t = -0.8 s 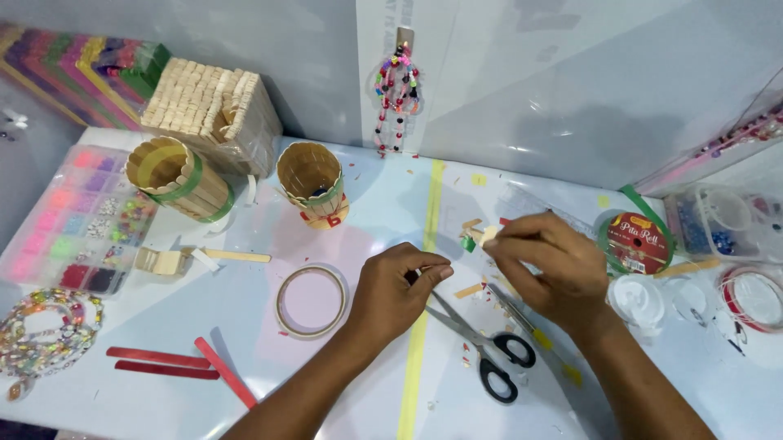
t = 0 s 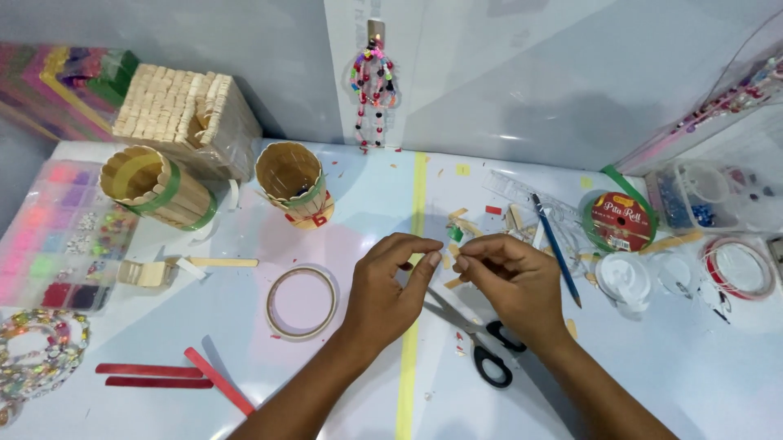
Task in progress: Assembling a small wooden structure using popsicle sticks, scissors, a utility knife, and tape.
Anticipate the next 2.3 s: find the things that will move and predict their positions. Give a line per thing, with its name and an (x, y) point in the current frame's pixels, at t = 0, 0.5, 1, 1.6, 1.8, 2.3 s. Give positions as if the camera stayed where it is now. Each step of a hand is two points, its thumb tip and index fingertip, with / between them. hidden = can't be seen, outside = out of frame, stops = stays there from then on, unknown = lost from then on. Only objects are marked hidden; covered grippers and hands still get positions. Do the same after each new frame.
small cut piece of wooden popsicle stick: (454, 252) (448, 261) (443, 260) (437, 266) (443, 263) (443, 261)
left hand: (434, 255)/(442, 246) (439, 260)/(440, 264) (438, 265)/(439, 266) (430, 277)/(428, 278) (433, 275)/(430, 276) (432, 252)/(439, 255)
right hand: (462, 262)/(460, 251) (459, 264)/(457, 260) (447, 268)/(453, 262) (444, 275)/(444, 273) (446, 272)/(453, 269) (454, 267)/(447, 258)

